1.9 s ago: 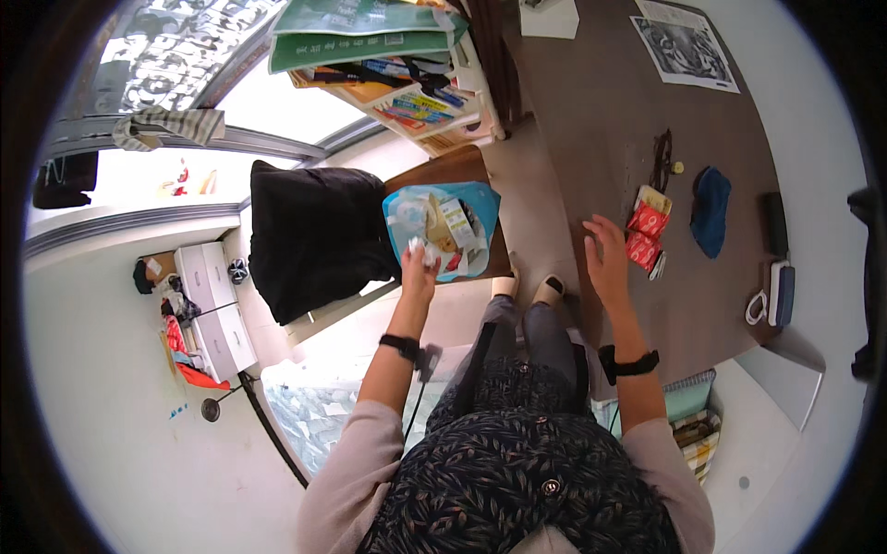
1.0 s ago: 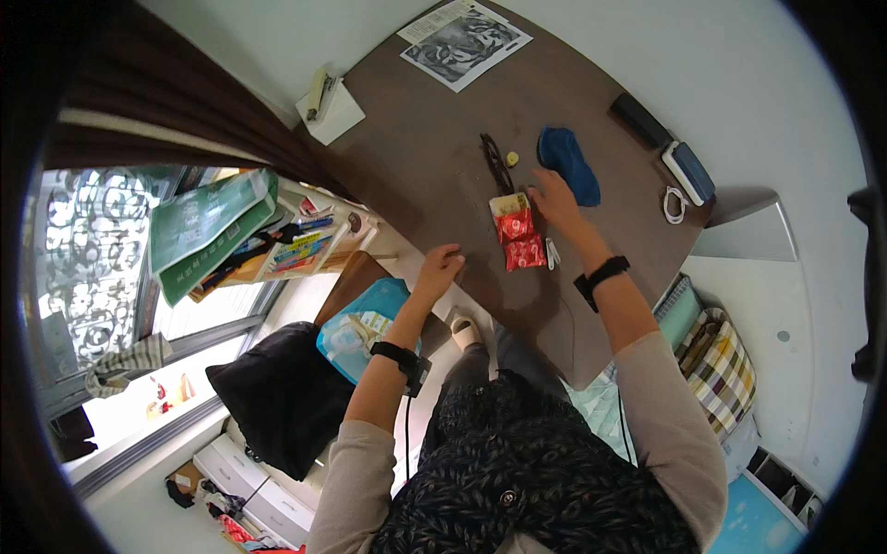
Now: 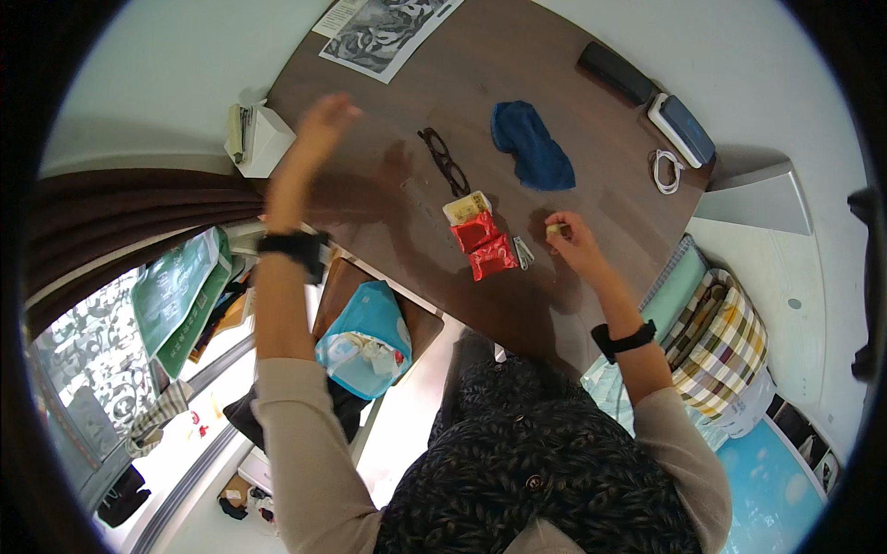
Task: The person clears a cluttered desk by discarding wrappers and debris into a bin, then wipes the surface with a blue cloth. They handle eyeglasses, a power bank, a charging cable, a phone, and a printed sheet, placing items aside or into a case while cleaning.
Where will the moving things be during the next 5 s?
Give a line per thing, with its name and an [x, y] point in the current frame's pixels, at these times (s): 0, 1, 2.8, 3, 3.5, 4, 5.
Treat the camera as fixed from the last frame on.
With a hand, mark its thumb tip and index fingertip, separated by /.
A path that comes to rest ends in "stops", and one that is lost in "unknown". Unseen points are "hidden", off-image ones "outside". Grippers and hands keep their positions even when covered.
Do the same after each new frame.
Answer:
bunch of red and gold snack packets: [480, 235] [478, 242] [502, 239] [549, 186] [610, 105] stops
left hand: [352, 117]/[343, 110] [474, 246]/[463, 211] [500, 259]/[486, 213] [541, 209]/[532, 159] [595, 121]/[596, 84] [598, 119]/[580, 79] [385, 154]/[371, 139]
right hand: [552, 233]/[552, 221] [495, 262]/[492, 245] [515, 248]/[520, 237] [559, 199]/[573, 174] [612, 115]/[622, 107] [626, 149]/[651, 137] [456, 101]/[457, 94]

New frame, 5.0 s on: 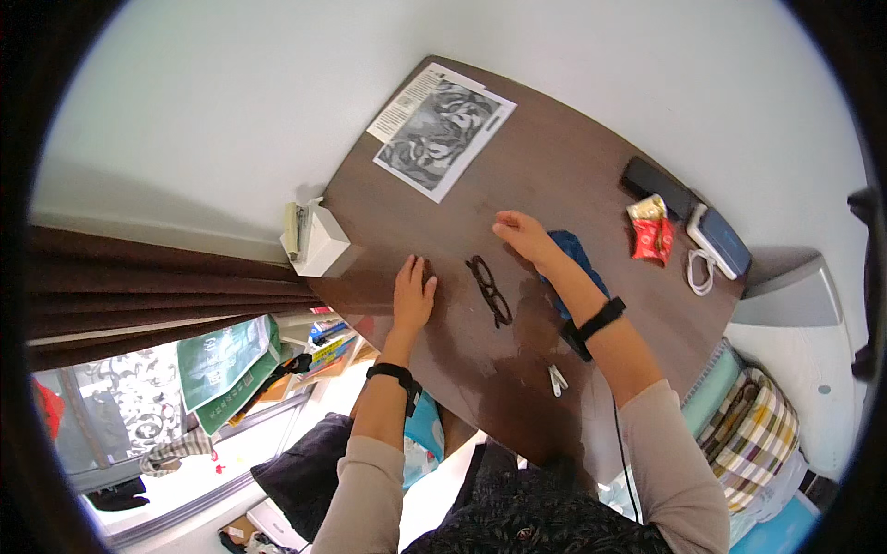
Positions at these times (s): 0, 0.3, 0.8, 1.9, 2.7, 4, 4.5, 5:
stack of papers with tiger print: [442, 133] [442, 133] [422, 111] [453, 136] [402, 270] [460, 257] stops
blue cloth: [575, 266] [575, 266] [575, 266] [575, 266] [575, 266] [572, 166] [492, 156] [442, 156]
left hand: [434, 274]/[422, 256] [426, 277]/[414, 253] [428, 273]/[419, 247] [420, 268]/[415, 247] [387, 322]/[382, 296] [430, 280]/[418, 266] [432, 254]/[425, 230] [436, 257]/[424, 229]
right hand: [504, 230]/[505, 219] [470, 164]/[472, 171] [442, 128]/[449, 130] [486, 163]/[488, 157] [451, 293]/[445, 272] [572, 181]/[583, 157] [511, 165]/[502, 144] [467, 148]/[445, 135]

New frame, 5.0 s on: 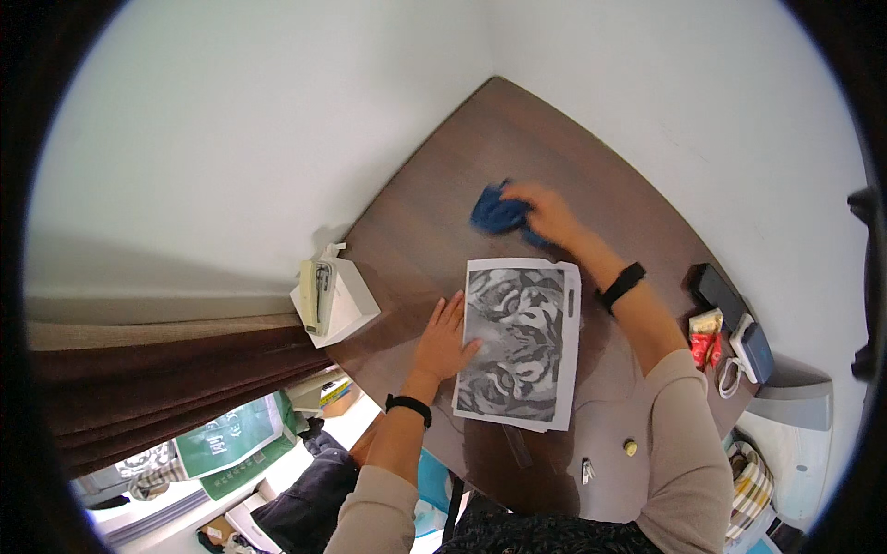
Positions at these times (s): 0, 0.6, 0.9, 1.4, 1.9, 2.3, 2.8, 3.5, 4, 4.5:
stack of papers with tiger print: [517, 343] [517, 343] [517, 343] [517, 343] [517, 343] [504, 385] [479, 381] [503, 338] [520, 204] [494, 161]
blue cloth: [502, 212] [482, 174] [492, 118] [476, 191] [465, 253] [627, 245] [601, 281] stops
left hand: [484, 340]/[470, 301] [484, 345]/[472, 302] [486, 346]/[472, 302] [485, 342]/[467, 297] [488, 347]/[454, 309] [475, 386]/[446, 367] [431, 391]/[423, 378] [464, 358]/[449, 334] [444, 361]/[421, 336] [450, 367]/[425, 341]
right hand: [532, 207]/[510, 188] [505, 168]/[482, 150] [488, 137]/[476, 110] [512, 199]/[488, 176] [494, 255]/[466, 240] [625, 262]/[624, 235] [522, 380]/[531, 337] [564, 352]/[561, 338] [542, 225]/[542, 220] [519, 184]/[550, 180]

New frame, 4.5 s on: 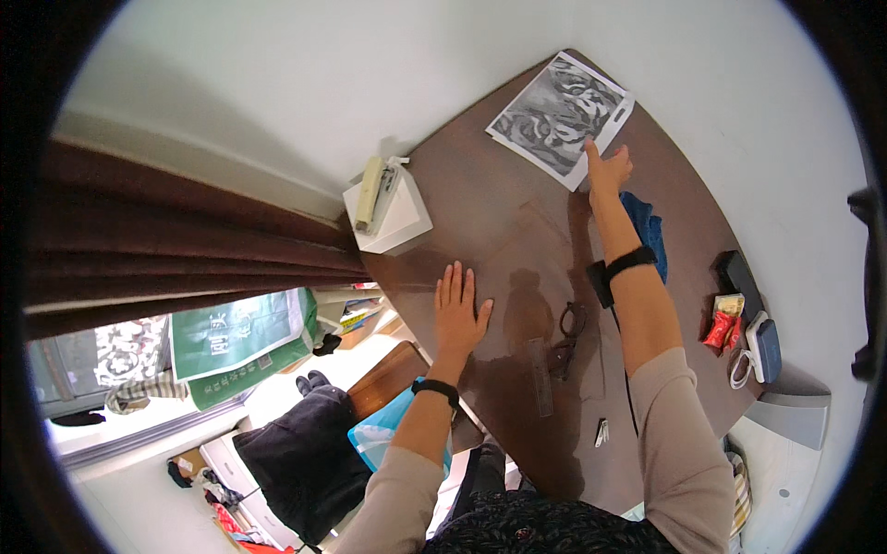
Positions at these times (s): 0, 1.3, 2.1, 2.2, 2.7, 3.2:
cream hole punch: [374, 194] [415, 209] [549, 250] stops
white box: [398, 212] [398, 212] [388, 198] [386, 197] [413, 249] [485, 299]
left hand: [488, 299]/[468, 269] [417, 235]/[405, 229] unknown
right hand: [582, 141]/[607, 146] [479, 275]/[485, 259] [538, 244]/[566, 230] [540, 245]/[569, 230] [487, 264]/[515, 232] [516, 307]/[519, 277]

